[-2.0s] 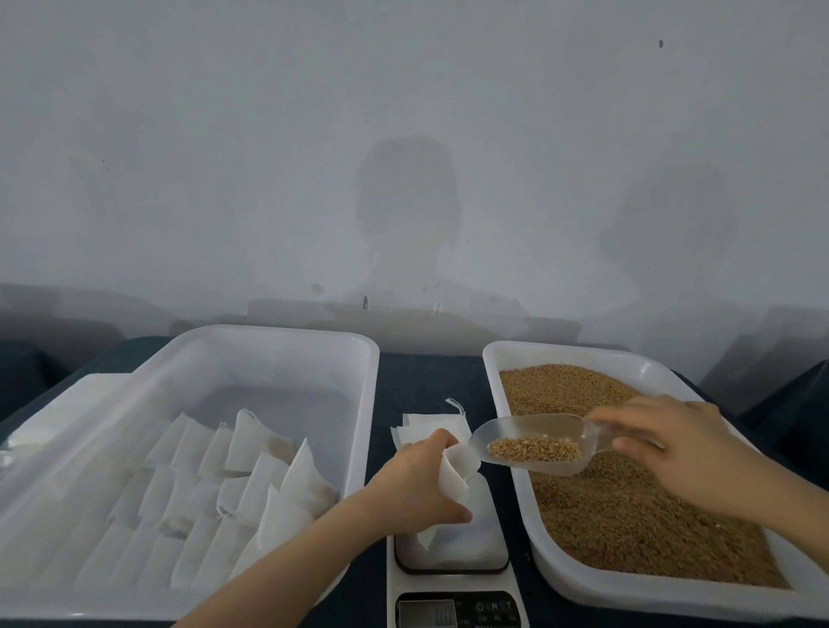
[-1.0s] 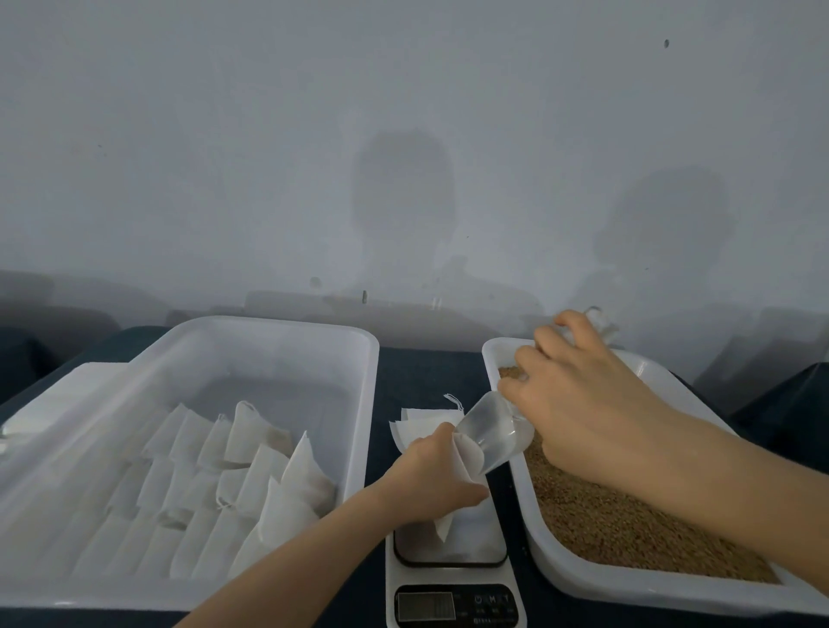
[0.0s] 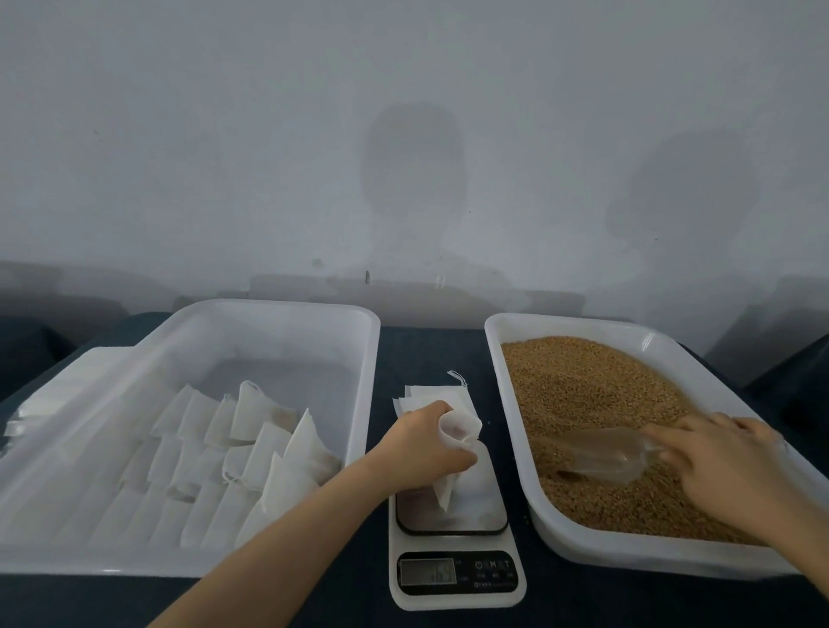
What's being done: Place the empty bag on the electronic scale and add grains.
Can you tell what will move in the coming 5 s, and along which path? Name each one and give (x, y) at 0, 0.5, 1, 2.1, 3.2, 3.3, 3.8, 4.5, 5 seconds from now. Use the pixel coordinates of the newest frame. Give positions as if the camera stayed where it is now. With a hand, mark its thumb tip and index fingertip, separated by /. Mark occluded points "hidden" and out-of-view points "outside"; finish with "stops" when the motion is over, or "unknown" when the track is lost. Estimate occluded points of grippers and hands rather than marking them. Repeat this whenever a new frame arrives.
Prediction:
clear plastic scoop: (615, 454) (636, 448) (642, 450) (524, 408) (488, 401) (490, 402) (546, 363) (589, 424) (589, 424)
white drawstring filter bag: (453, 453) (454, 452) (455, 451) (453, 468) (452, 460) (452, 459) (448, 459) (453, 420) (449, 419)
left hand: (475, 451)/(464, 418) (475, 452)/(464, 421) (475, 453)/(463, 420) (486, 454)/(470, 421) (482, 459)/(465, 412) (479, 454)/(466, 417) (443, 423)/(450, 417) (435, 386)/(435, 392) (430, 387)/(424, 394)
right hand: (660, 445)/(633, 417) (686, 468)/(663, 435) (697, 467)/(674, 436) (568, 378)/(537, 365) (572, 364)/(525, 351) (575, 371)/(523, 350) (623, 380)/(593, 348) (519, 405)/(512, 375) (483, 393)/(484, 401)

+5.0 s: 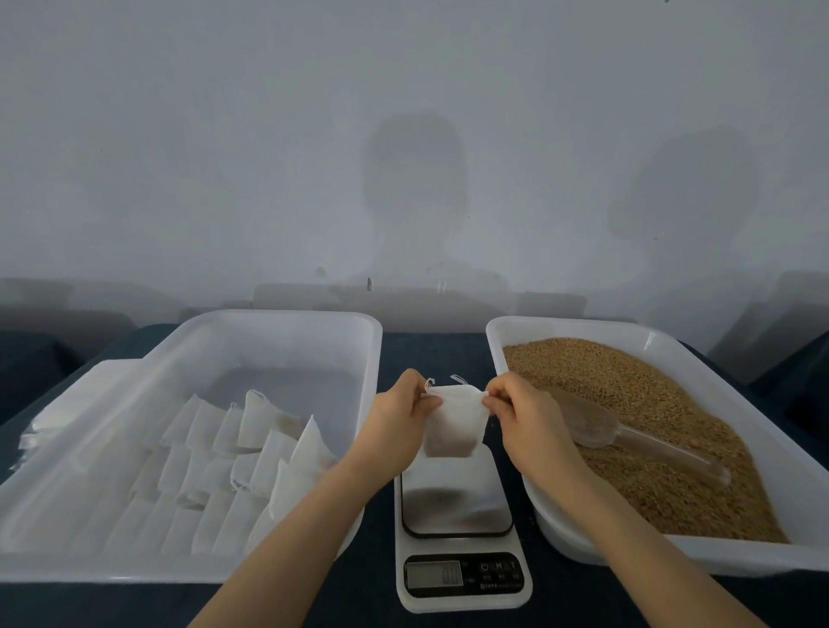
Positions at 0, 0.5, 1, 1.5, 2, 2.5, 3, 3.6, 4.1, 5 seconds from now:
clear plastic scoop: (593, 426) (593, 426) (593, 426) (593, 426) (593, 426) (593, 426) (593, 426) (589, 421) (569, 409) (562, 416)
white drawstring filter bag: (452, 422) (448, 441) (448, 443) (448, 442) (448, 443) (446, 440) (449, 489) (459, 462) (461, 462) (466, 461)
left hand: (433, 391)/(427, 398) (433, 409)/(433, 403) (435, 409)/(431, 400) (437, 410)/(432, 398) (439, 411)/(433, 400) (437, 413)/(434, 399) (481, 475)/(465, 422) (484, 473)/(463, 424) (486, 474)/(465, 425) (488, 480)/(476, 428)
right hand: (484, 396)/(486, 404) (477, 420)/(478, 418) (479, 416)/(475, 409) (479, 415)/(475, 408) (478, 419)/(467, 396) (457, 411)/(461, 413) (437, 427)/(444, 438) (617, 441)/(625, 431) (612, 411)/(600, 384) (623, 401)/(595, 380)

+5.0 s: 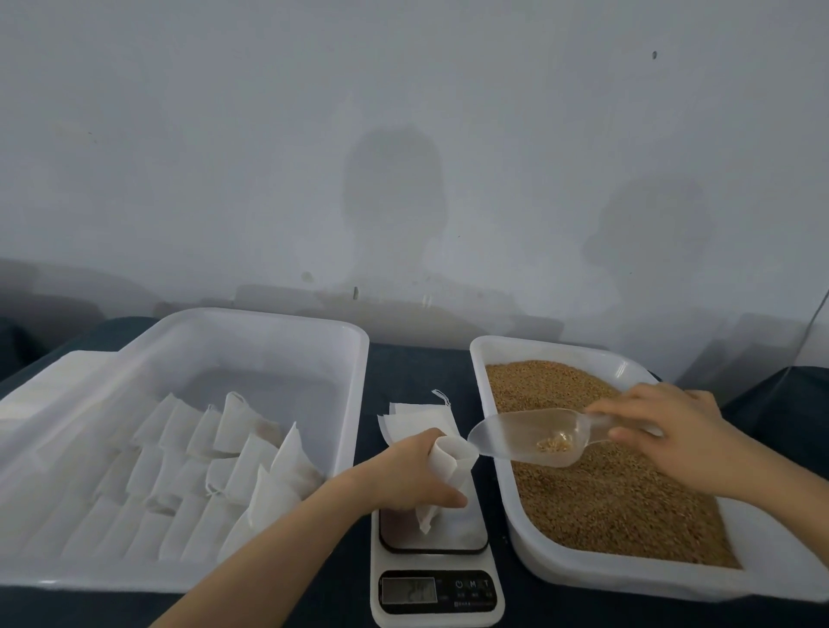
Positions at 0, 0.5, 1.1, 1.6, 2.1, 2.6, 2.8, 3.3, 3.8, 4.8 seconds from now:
clear plastic scoop: (544, 436) (515, 415) (545, 373) (554, 430) stops
white drawstring filter bag: (446, 477) (443, 475) (442, 472) (443, 473) (439, 471) (452, 463) (440, 455) (437, 477) (436, 477) (434, 486)
left hand: (467, 496)/(457, 444) (473, 480)/(459, 439) (456, 470)/(451, 437) (448, 474)/(454, 443) (465, 481)/(445, 400) (439, 450)/(439, 425) (425, 435)/(428, 429) (431, 450)/(429, 437) (417, 416)/(421, 431) (458, 471)/(448, 443)
right hand: (600, 425)/(576, 404) (540, 379)/(514, 365) (605, 392)/(591, 364) (574, 437)/(570, 420) (453, 450)/(448, 449) (462, 440)/(462, 417) (464, 436)/(464, 431) (464, 444)/(457, 440) (472, 436)/(463, 440) (458, 457)/(453, 456)

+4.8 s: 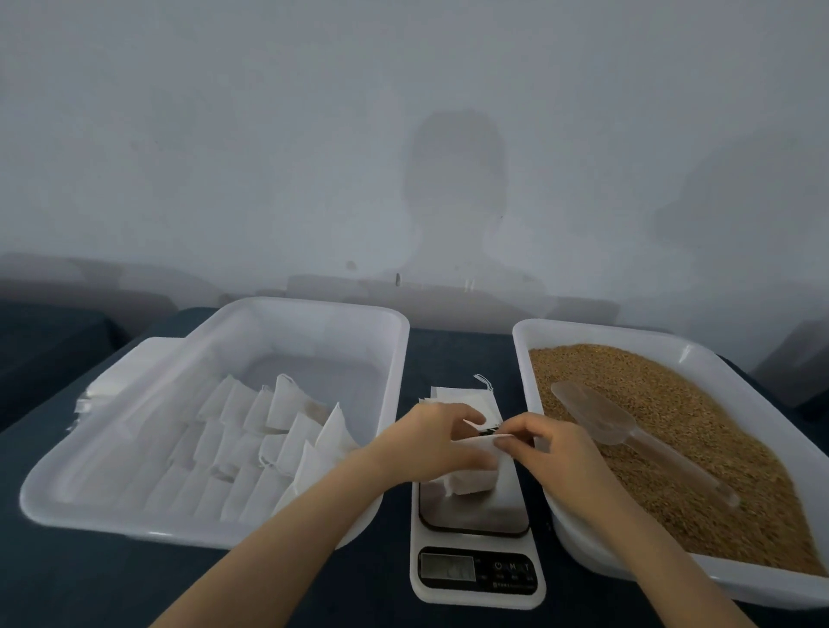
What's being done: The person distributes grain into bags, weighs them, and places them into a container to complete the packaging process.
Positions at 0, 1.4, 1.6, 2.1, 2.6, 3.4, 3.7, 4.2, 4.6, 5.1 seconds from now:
white drawstring filter bag: (471, 469) (310, 403) stops
white drawstring filter bag: (464, 400) (464, 400) (464, 400) (479, 408) (477, 370) (518, 448) (519, 455) (505, 405) (493, 415) (502, 415)
left hand: (495, 454)/(486, 427) (432, 362)/(439, 363) (421, 410)/(428, 403) (458, 416)/(454, 405) (455, 371)/(455, 377) (471, 370)/(494, 393) (496, 421)/(506, 431) (493, 408)/(498, 420) (496, 416)/(500, 427) (493, 417)/(494, 430)
right hand: (494, 440)/(489, 439) (567, 395)/(553, 388) (570, 397)/(556, 391) (572, 396)/(556, 390) (567, 397)/(555, 391) (527, 407)/(519, 424) (522, 409)/(516, 423) (498, 415)/(503, 421) (486, 432)/(491, 432) (515, 425)/(500, 423)

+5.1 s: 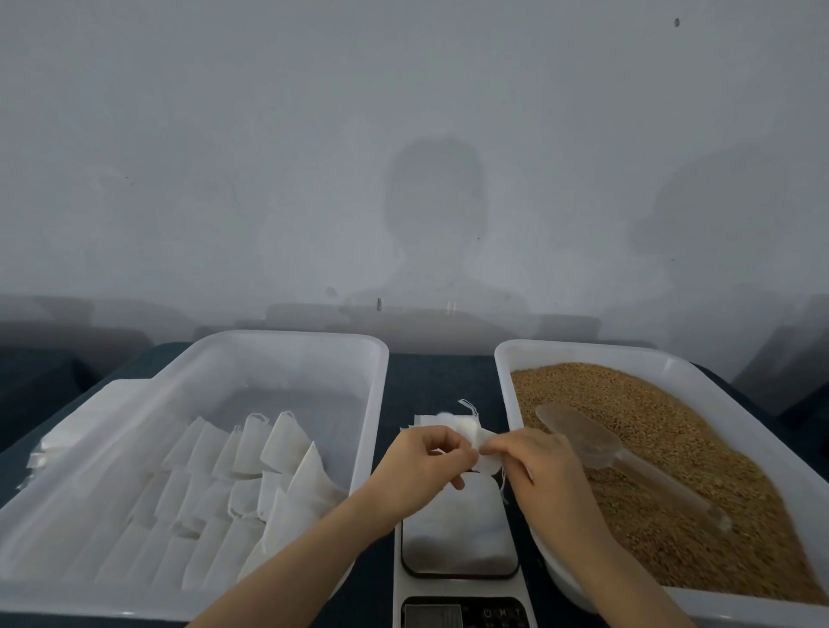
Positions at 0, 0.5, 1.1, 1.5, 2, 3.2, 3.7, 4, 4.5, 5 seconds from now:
clear plastic scoop: (591, 440) (591, 440) (591, 440) (589, 440) (616, 449) (623, 459) (588, 463) (556, 465) (540, 458) (522, 434)
white drawstring filter bag: (482, 449) (475, 468) (453, 469) (464, 483) (470, 486) stops
left hand: (475, 451)/(476, 464) (501, 499)/(490, 429) (478, 475)/(466, 423) (472, 500)/(478, 449) (478, 499)/(484, 450) (487, 501)/(482, 445) (483, 503)/(491, 451) (492, 502)/(490, 449) (503, 503)/(492, 451) (504, 494)/(490, 457)
right hand: (499, 457)/(482, 456) (483, 459)/(486, 472) (500, 443)/(483, 436) (629, 482)/(638, 465) (688, 465)/(659, 426) (717, 515)/(695, 478) (695, 500)/(657, 459) (649, 467)/(615, 435) (613, 431)/(584, 429) (563, 381)/(550, 386)

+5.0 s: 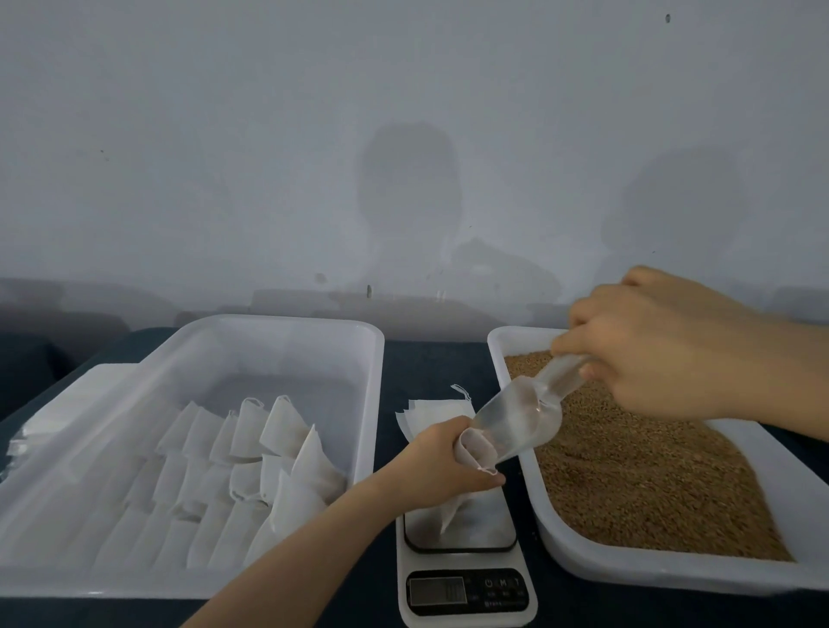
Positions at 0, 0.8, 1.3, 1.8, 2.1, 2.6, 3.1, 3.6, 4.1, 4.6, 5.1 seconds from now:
clear plastic scoop: (523, 414) (581, 356) (639, 449) (610, 456) (626, 447) (621, 430) (546, 423) (530, 423) (524, 420) (503, 422) (515, 416)
right hand: (570, 360)/(556, 366) (682, 327)/(666, 319) (710, 459)/(709, 439) (664, 462)/(655, 442) (688, 468)/(676, 447) (697, 454)/(683, 427) (619, 412)/(592, 386) (589, 399)/(569, 376) (573, 387)/(554, 370) (575, 378)/(566, 363) (582, 373)/(581, 351)

